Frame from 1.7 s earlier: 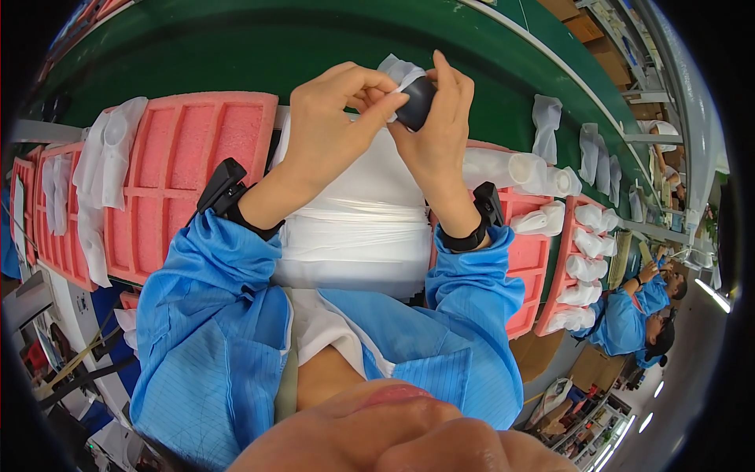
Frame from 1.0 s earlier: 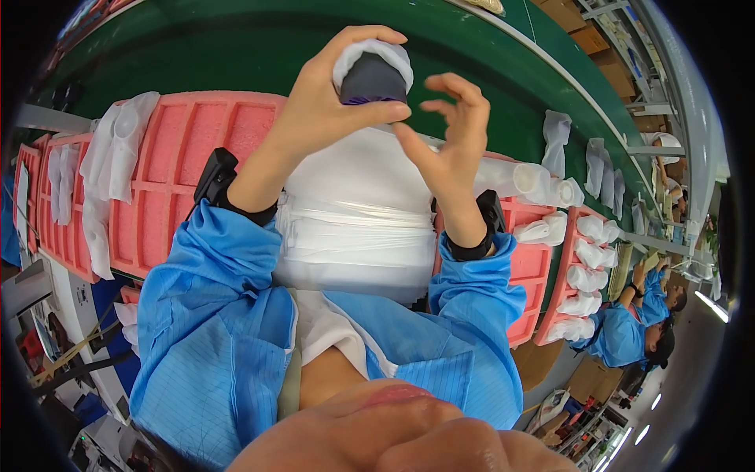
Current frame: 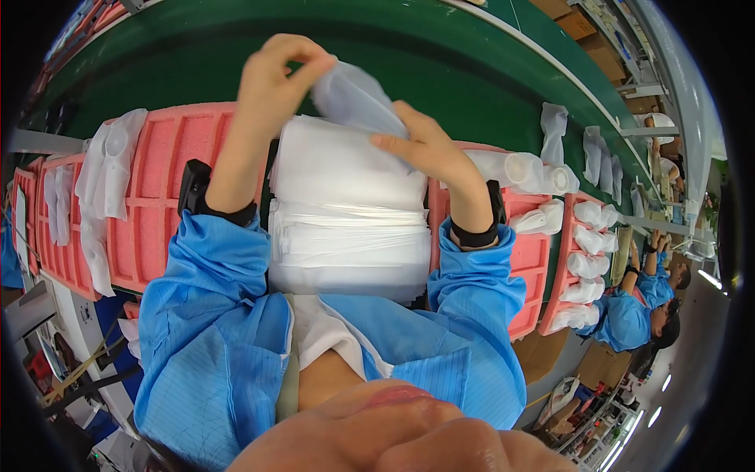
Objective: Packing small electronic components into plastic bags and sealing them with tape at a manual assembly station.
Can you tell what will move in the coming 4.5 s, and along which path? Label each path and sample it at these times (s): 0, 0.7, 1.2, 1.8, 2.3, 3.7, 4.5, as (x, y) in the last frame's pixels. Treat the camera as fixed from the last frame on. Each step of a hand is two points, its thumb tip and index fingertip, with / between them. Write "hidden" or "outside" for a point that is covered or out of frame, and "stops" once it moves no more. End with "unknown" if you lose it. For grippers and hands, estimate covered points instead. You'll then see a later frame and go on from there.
translucent white plastic bag: (356, 99) (556, 134) stops
left hand: (325, 59)/(319, 49) (372, 162)/(359, 158) unknown
right hand: (371, 140)/(370, 126) (359, 130)/(351, 126) (363, 131)/(352, 131) unknown

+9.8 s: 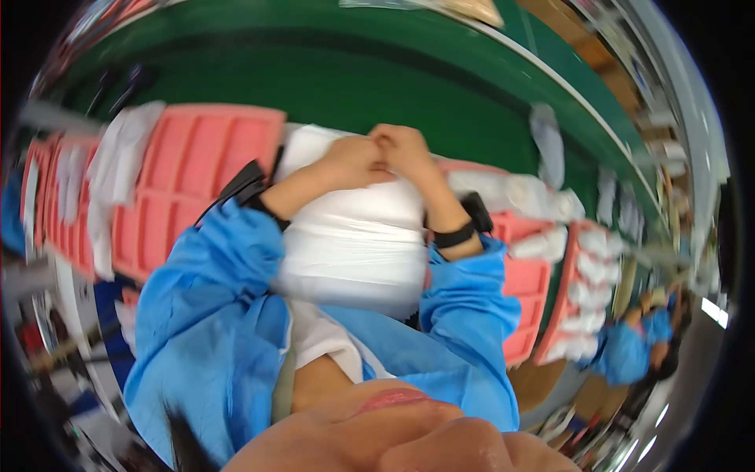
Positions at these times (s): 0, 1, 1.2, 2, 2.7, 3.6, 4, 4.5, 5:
dark handheld fan with purple ring: (132, 85) (146, 81) (159, 73) (403, 111) (434, 95) (384, 105) (377, 112) (395, 107) (348, 86)
translucent white plastic bag: hidden hidden hidden hidden (368, 170) (353, 85) (367, 82) (398, 96) (382, 86)
left hand: (386, 180)/(376, 174) (163, 71)/(150, 65) (177, 79)/(168, 61) (406, 167)/(405, 147) (400, 162)/(395, 158) (365, 88)/(377, 92) (376, 111)/(383, 107) (384, 141)/(393, 102) (354, 108)/(342, 58)
right hand: (375, 144)/(368, 140) (390, 141)/(378, 141) (386, 142)/(375, 142) (403, 127)/(422, 99) (463, 134)/(482, 91) (421, 127)/(432, 87) (398, 132)/(407, 69) (386, 116)/(429, 82) (371, 139)/(386, 105)

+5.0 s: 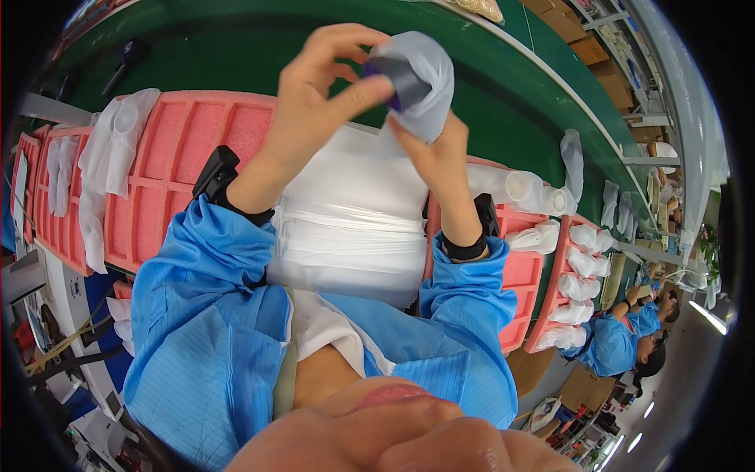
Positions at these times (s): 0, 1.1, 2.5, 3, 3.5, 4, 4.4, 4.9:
translucent white plastic bag: (422, 85) (444, 77) (505, 125) stops
dark handheld fan with purple ring: (126, 64) (126, 64) (398, 96) (409, 98) (492, 140) (381, 114) (367, 107) (320, 88)
translucent white plastic bag: hidden hidden hidden hidden (377, 145) (382, 80) (401, 98) (372, 79)
left hand: (387, 103)/(378, 49) outside (399, 183)/(395, 162) (402, 187)/(400, 174) (397, 126)/(392, 126) (348, 75)/(359, 65) (383, 130)/(399, 120) (371, 111)/(384, 65)
right hand: (389, 134)/(407, 100) (442, 116)/(454, 99) (396, 114)/(420, 83) (408, 115)/(432, 83) (506, 162)/(524, 115) (399, 134)/(403, 84) (390, 125)/(415, 71) (363, 138)/(406, 83)

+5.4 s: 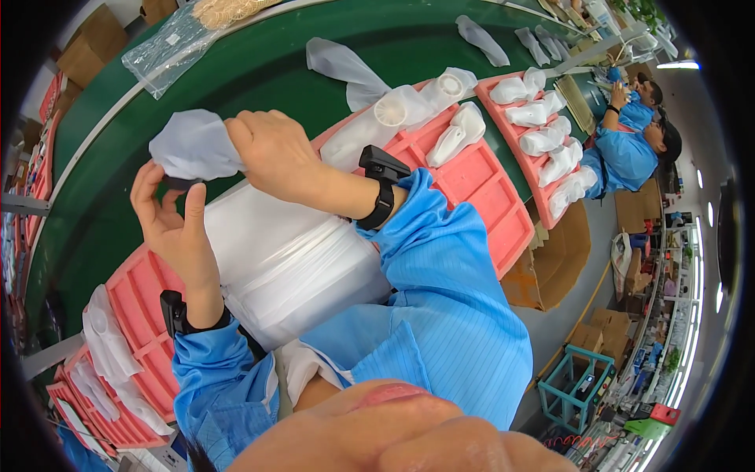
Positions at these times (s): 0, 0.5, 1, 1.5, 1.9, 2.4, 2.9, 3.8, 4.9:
dark handheld fan with purple ring: (189, 165) (191, 156) (189, 157) (192, 152) (213, 145) (204, 139) (229, 193) (217, 178) hidden
translucent white plastic bag: (195, 144) (187, 153) (180, 155) (189, 150) (229, 137) (240, 127) (244, 181) (240, 169) (281, 90)
left hand: (192, 182)/(167, 170) (191, 183)/(172, 181) (191, 182)/(180, 180) (186, 179)/(177, 181) (184, 169)/(183, 170) (178, 163)/(170, 167) (144, 180)/(137, 177) (169, 174)/(164, 177) (214, 160)/(212, 155)
right hand: (246, 154)/(231, 128) (240, 159)/(232, 142) (235, 164)/(229, 150) (226, 178)/(229, 148) (234, 189)/(235, 158) (233, 181)/(234, 156) (245, 214)/(231, 184) (240, 222)/(224, 194) (288, 124)/(288, 95)

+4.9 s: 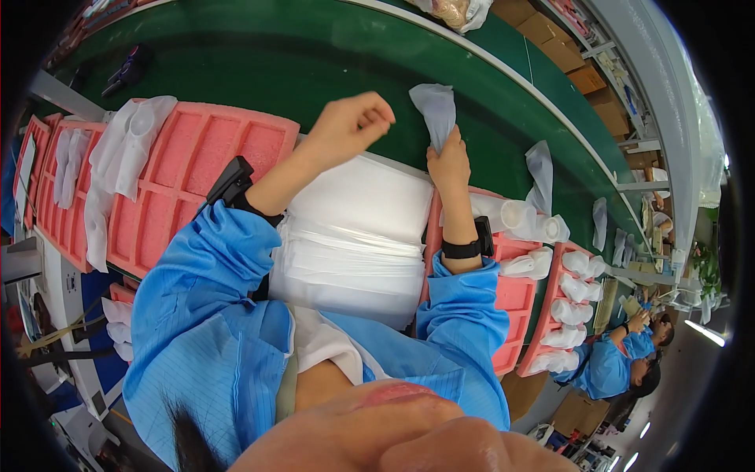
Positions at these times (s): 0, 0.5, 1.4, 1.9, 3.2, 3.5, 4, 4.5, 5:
translucent white plastic bag: (435, 114) (468, 138) stops
dark handheld fan with purple ring: (125, 71) (125, 71) (125, 71) (125, 71) (125, 71) (125, 71) (125, 71) (158, 67) (292, 71)
left hand: (381, 123)/(382, 117) (393, 199)/(378, 194) (397, 196)/(377, 192) (392, 197)/(374, 194) (380, 191)/(370, 190) (378, 189)/(370, 187) (390, 143)/(381, 135) (176, 67)/(152, 64) (298, 90)/(294, 48)
right hand: (432, 148)/(451, 129) (391, 161)/(391, 159) (393, 159)/(391, 157) (388, 159)/(388, 158) (378, 155)/(378, 156) (376, 156)/(374, 156) (386, 158)/(386, 156) (384, 157)/(385, 155) (375, 143)/(390, 113)

